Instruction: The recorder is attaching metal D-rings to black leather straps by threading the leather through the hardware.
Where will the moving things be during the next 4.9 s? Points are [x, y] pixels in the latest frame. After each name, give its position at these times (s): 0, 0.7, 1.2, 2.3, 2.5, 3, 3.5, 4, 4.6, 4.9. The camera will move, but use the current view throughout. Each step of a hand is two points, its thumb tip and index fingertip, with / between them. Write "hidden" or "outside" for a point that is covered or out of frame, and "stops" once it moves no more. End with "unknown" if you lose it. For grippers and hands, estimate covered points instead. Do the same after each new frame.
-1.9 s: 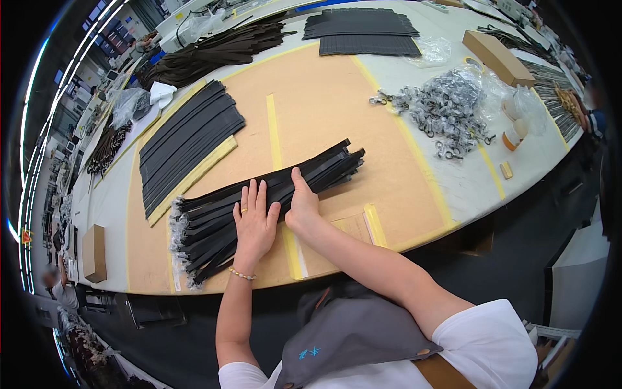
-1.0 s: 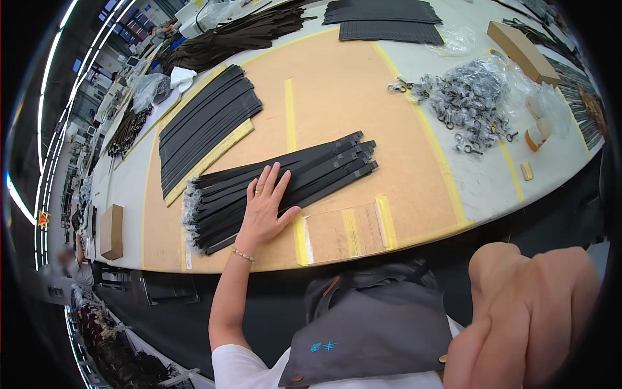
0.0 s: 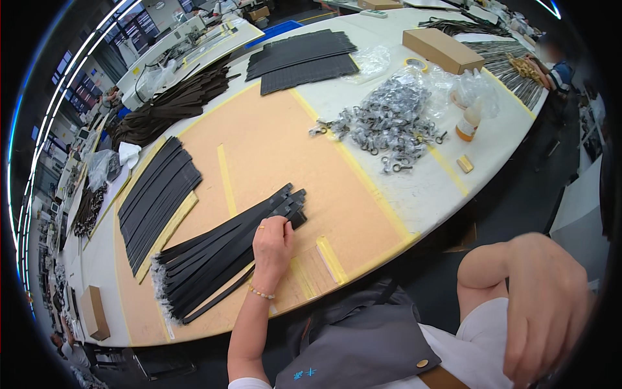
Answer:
black leather strap: [238, 283] [244, 278] [240, 278] [232, 271] [235, 267] [239, 270] [242, 274] stops
plastic-wrapped metal ring clasp: hidden hidden [371, 182] [300, 229] [303, 235] [310, 240] [311, 239] [310, 239] [313, 239] [316, 234]
left hand: [289, 224]/[287, 224] [296, 238]/[293, 227] [291, 238]/[288, 228] [290, 238]/[284, 231] [291, 243]/[285, 237] [302, 251]/[296, 243] [300, 248]/[292, 240] [300, 250]/[293, 242] [300, 250]/[294, 242] [302, 249]/[295, 237]

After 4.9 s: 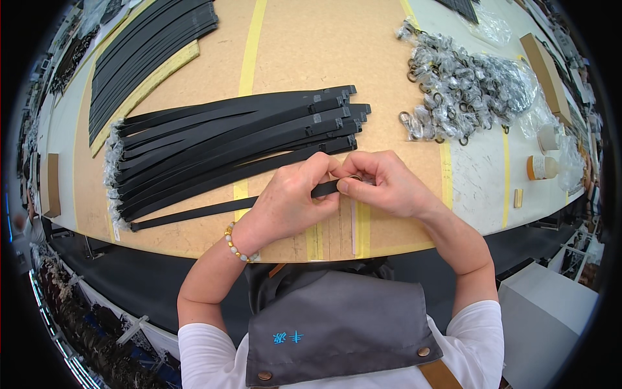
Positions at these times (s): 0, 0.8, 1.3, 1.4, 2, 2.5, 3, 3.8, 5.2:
black leather strap: [238, 203] [231, 213] [229, 220] stops
black leather strap: hidden [233, 176] [233, 176] [233, 176] [228, 180] [230, 190] [231, 190] [230, 198] [237, 195]
plastic-wrapped metal ring clasp: [360, 179] [360, 180] [365, 181] [374, 181] stops
plastic-wrapped metal ring clasp: hidden hidden hidden hidden [377, 120] [364, 150] [368, 144] [341, 161] [356, 184]
left hand: [334, 192]/[336, 174] [335, 198]/[330, 192] [344, 198]/[331, 200] [333, 178]/[325, 174] [312, 148]/[309, 136] [330, 168]/[329, 150] [322, 161]/[315, 155] [327, 160]/[323, 169] [341, 194]/[338, 184]
right hand: [341, 186]/[346, 187] [347, 194]/[344, 194] [355, 197]/[361, 188] [376, 163]/[386, 155] [393, 135]/[390, 130] [381, 148]/[367, 153] [371, 158]/[367, 144] [347, 172]/[351, 162] [367, 181]/[358, 171]

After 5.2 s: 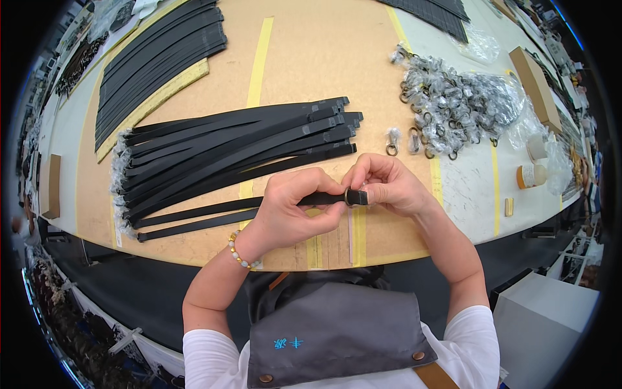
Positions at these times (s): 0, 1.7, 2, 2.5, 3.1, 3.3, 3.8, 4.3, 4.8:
black leather strap: [245, 203] [243, 212] [243, 212] [244, 215] [238, 220] [239, 220] [245, 219] stops
black leather strap: [241, 176] [241, 176] [241, 176] [241, 176] [241, 176] [241, 176] [244, 188] [246, 196] [248, 204]
plastic-wrapped metal ring clasp: [353, 197] [359, 190] [358, 190] [358, 195] [354, 198] [353, 202] [378, 202] stops
plastic-wrapped metal ring clasp: [392, 142] [392, 142] [392, 142] [392, 142] [392, 142] [392, 142] [391, 152] [381, 154] [366, 173]
left hand: [340, 204]/[337, 195] [331, 204]/[328, 193] [332, 204]/[330, 193] [330, 211]/[341, 184] [341, 212]/[324, 215] [342, 216]/[327, 219] [327, 168]/[323, 158] [338, 165]/[328, 157] [350, 181]/[349, 164]
right hand: [363, 192]/[354, 183] [341, 198]/[346, 201] [340, 198]/[344, 200] [341, 201]/[343, 200] [346, 209]/[346, 206] [350, 212]/[347, 206] [393, 158]/[391, 148] [382, 153]/[379, 149] [375, 165]/[368, 163]

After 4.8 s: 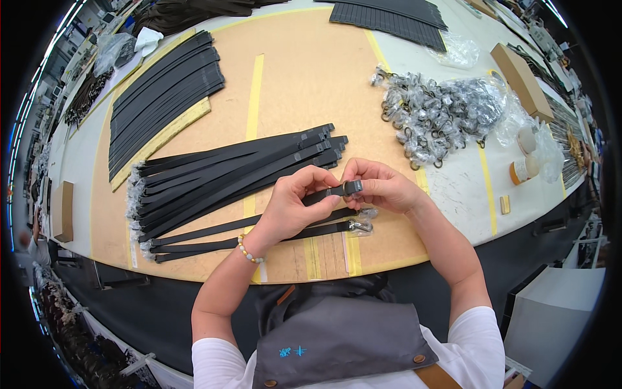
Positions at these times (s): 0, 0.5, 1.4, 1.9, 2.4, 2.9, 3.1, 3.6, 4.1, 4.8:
black leather strap: [249, 221] [251, 215] [252, 226] [251, 227] [252, 226] [250, 229] [247, 234] [250, 219] stops
black leather strap: hidden hidden hidden hidden hidden hidden hidden [243, 194] [239, 200] [250, 212]
plastic-wrapped metal ring clasp: [350, 189] [347, 204] [348, 207] [348, 207] [352, 206] [355, 206] [355, 208] [358, 190] stops
plastic-wrapped metal ring clasp: hidden [379, 172] [379, 172] [379, 172] [379, 172] [379, 172] [379, 172] [383, 176] [362, 170] [338, 191]
left hand: [337, 197]/[335, 183] [337, 212]/[334, 202] [333, 217]/[328, 205] [333, 217]/[328, 206] [335, 219]/[332, 208] [338, 221]/[333, 210] [338, 225]/[331, 214] [302, 169]/[295, 162] [302, 173]/[292, 168] [330, 205]/[329, 190]
right hand: [358, 181]/[352, 180] [355, 202]/[348, 193] [340, 210]/[341, 213] [338, 212]/[342, 215] [339, 212]/[344, 215] [338, 216]/[350, 222] [336, 218]/[351, 225] [387, 175]/[395, 160] [367, 176]/[369, 170] [351, 192]/[341, 184]

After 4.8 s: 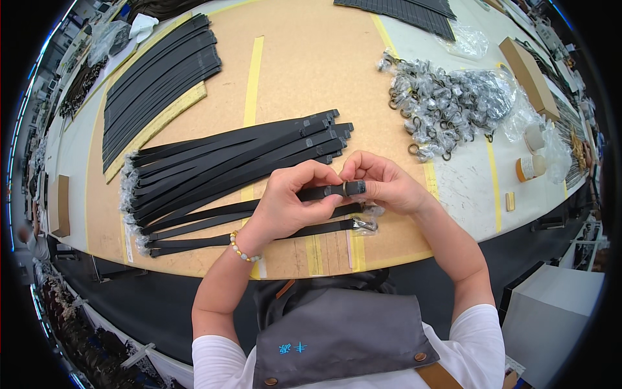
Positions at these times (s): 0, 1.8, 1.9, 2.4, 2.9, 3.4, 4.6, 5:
black leather strap: [248, 205] [249, 216] stops
plastic-wrapped metal ring clasp: [349, 189] [352, 201] [352, 201] [352, 201] [355, 204] [357, 198] [364, 197] [364, 197]
left hand: [335, 198]/[334, 182] [337, 214]/[331, 201] [337, 214]/[331, 201] [337, 213]/[331, 201] [334, 217]/[343, 195] [339, 215]/[327, 214] [319, 175]/[313, 162] [331, 183]/[328, 167]
right hand: [358, 185]/[347, 175] [342, 207]/[349, 208] [342, 206]/[349, 208] [341, 208]/[348, 209] [339, 209]/[346, 210] [346, 211]/[345, 207] [369, 159]/[366, 153] [369, 157]/[367, 155]

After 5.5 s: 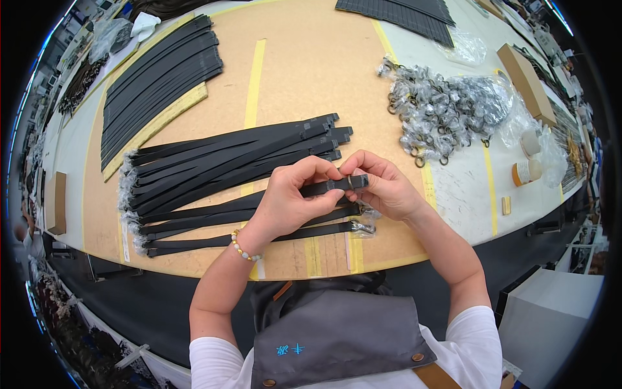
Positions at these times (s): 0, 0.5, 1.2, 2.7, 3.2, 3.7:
plastic-wrapped metal ring clasp: [354, 182] [350, 194] [354, 197] [361, 196] [357, 205] [361, 204]
left hand: [339, 193]/[336, 178] [338, 203]/[336, 189] [339, 207]/[331, 190] [337, 210]/[336, 195] [317, 220]/[344, 184] [308, 213]/[334, 181]
right hand: [358, 172]/[346, 171] [361, 184]/[348, 177] [346, 199]/[347, 204] [341, 202]/[347, 206] [340, 209]/[326, 192] [345, 216]/[345, 221]

